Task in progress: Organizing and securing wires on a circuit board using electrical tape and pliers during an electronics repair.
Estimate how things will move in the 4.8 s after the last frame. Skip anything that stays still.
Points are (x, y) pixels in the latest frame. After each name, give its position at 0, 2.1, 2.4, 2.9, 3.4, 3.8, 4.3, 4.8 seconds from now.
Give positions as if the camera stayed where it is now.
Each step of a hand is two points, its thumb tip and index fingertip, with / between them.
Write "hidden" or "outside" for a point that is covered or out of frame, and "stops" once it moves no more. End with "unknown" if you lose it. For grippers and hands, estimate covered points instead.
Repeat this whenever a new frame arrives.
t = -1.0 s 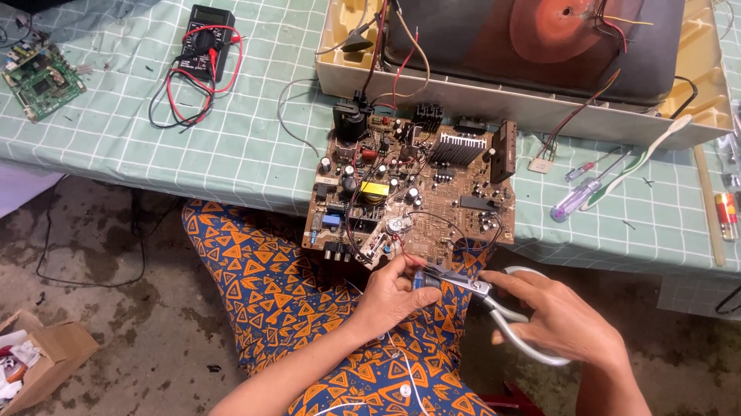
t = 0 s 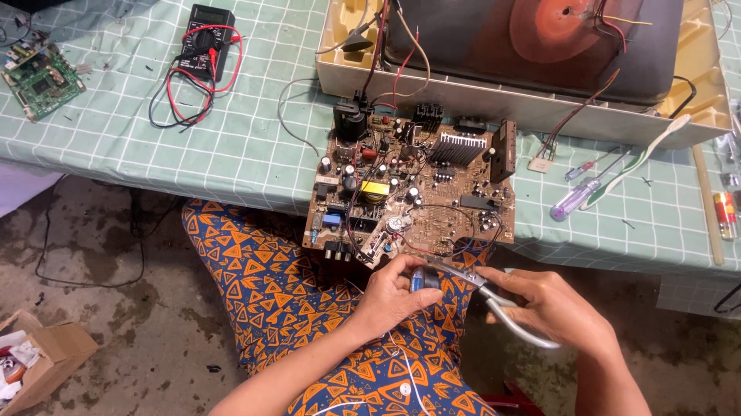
grey-handled scissors: (491, 296) hidden (653, 200) stops
roll of black electrical tape: (424, 280) (253, 101) stops
spliced red and black wire: (424, 252) (424, 252) (424, 252) (446, 257) (433, 260) (434, 262) (432, 258) (429, 250)
left hand: (438, 296)/(428, 270) (266, 132)/(237, 96) (308, 192)/(303, 173) (445, 267)/(442, 247) (434, 259)/(435, 250) (434, 261)/(435, 254) (432, 254)/(429, 255) (429, 242)/(426, 243)

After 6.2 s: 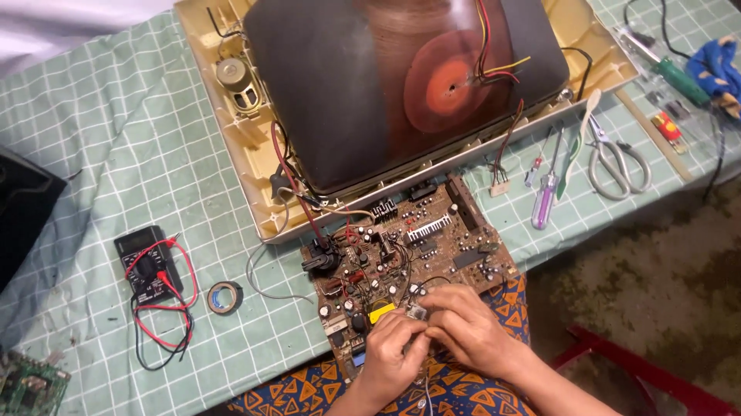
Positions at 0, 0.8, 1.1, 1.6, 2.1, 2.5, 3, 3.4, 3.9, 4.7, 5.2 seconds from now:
small circuit board with white socket: (412, 332) (412, 332) (412, 332) (412, 332) (412, 332) (412, 332) (412, 332) (411, 334) (415, 333) (443, 335) (454, 337)
spliced red and black wire: (426, 328) (442, 318) (461, 324) (461, 324) (461, 324) (461, 324) (461, 324) (461, 324) (461, 309) (428, 271) (434, 261)
left hand: (432, 333)/(429, 328) (357, 317)/(353, 308) (361, 315)/(337, 297) (361, 320)/(337, 293) (381, 332)/(350, 299) (373, 351)/(354, 343) (387, 370)/(389, 374) (409, 370)/(409, 361) (388, 356)/(404, 357) (375, 338)/(384, 351) (394, 345)/(404, 355)
right hand: (429, 332)/(433, 323) (431, 321)/(431, 305) (454, 302)/(451, 284) (465, 286)/(458, 267) (461, 280)/(458, 255) (459, 281)/(453, 259) (458, 281)/(451, 263) (457, 284)/(449, 269) (471, 279)/(456, 262) (467, 350)/(459, 291) (463, 341)/(455, 294)

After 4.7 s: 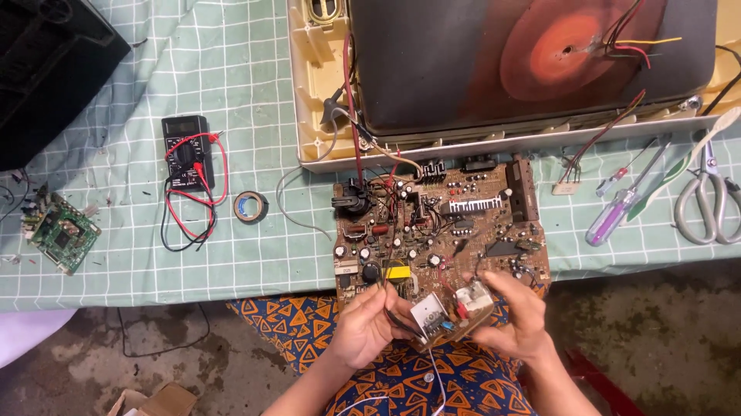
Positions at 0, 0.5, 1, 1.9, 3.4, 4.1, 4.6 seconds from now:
small circuit board with white socket: (454, 314) (466, 321) (563, 305) (697, 281) (681, 279) (620, 260) (560, 229)
spliced red and black wire: (461, 247) (471, 240) (617, 184) outside outside (724, 119) (629, 100)
left hand: (385, 293)/(390, 308) (403, 306)/(410, 319) (400, 303)/(413, 312) (421, 264)/(421, 240) (443, 223)/(448, 216) (420, 215)/(413, 190) (417, 213)/(421, 206)
right hand: (475, 337)/(488, 277) (476, 327)/(484, 279) (584, 283)/(580, 257) (731, 299)/outside (740, 312)/outside (674, 292)/(675, 231) (612, 243)/(607, 198)

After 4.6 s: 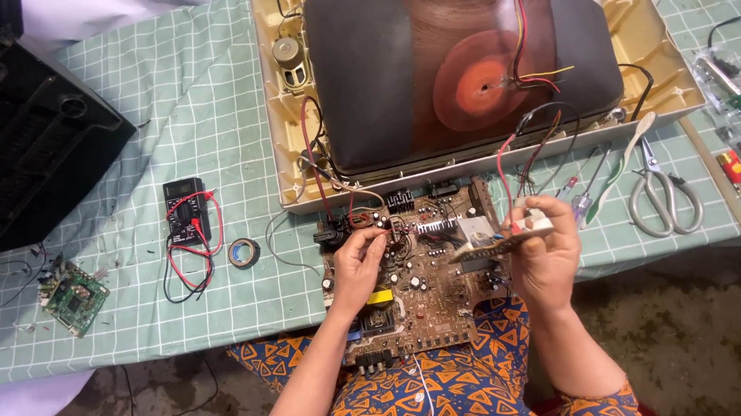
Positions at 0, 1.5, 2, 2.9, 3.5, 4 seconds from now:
small circuit board with white socket: (502, 235) (561, 198) (567, 217) (558, 226) (547, 232) (540, 237)
beige cable with thin grey lead: (267, 233) (267, 233) (263, 226) (273, 157) (276, 108) (292, 162)
spliced red and black wire: (524, 121) (630, 63) (632, 102) (607, 120) (589, 125) (582, 130)
left hand: (382, 237)/(386, 231) (334, 213)/(318, 185) (311, 159)/(311, 156) (239, 144)/(250, 134) (254, 111)/(270, 102) (258, 157)/(291, 163)
right hand: (535, 238)/(532, 202) (597, 217)/(619, 168) (605, 225)/(623, 192) (591, 233)/(608, 200) (577, 240)/(589, 206) (571, 245)/(586, 211)

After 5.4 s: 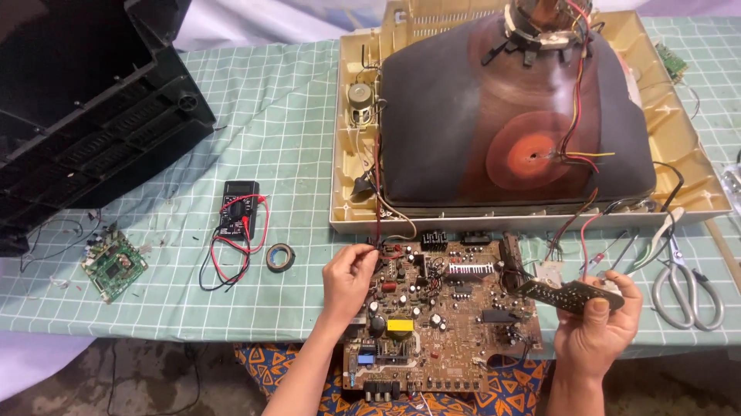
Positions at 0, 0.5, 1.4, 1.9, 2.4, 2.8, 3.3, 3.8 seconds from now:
small circuit board with white socket: (571, 294) (585, 302) (493, 298) (461, 305) (460, 316) (465, 322) stops
spliced red and black wire: (614, 208) (615, 217) (498, 201) hidden hidden hidden hidden hidden
left hand: (375, 254)/(375, 253) (351, 266)/(336, 247) (333, 316)/(330, 300) (336, 318)/(334, 303) (341, 319)/(340, 304) (346, 320)/(344, 305) (350, 319)/(348, 305) (356, 315)/(354, 303)
right hand: (599, 300)/(611, 278) (619, 303)/(621, 281) (518, 288)/(522, 265) (477, 292)/(477, 278) (476, 304)/(476, 289) (480, 311)/(483, 296) stops

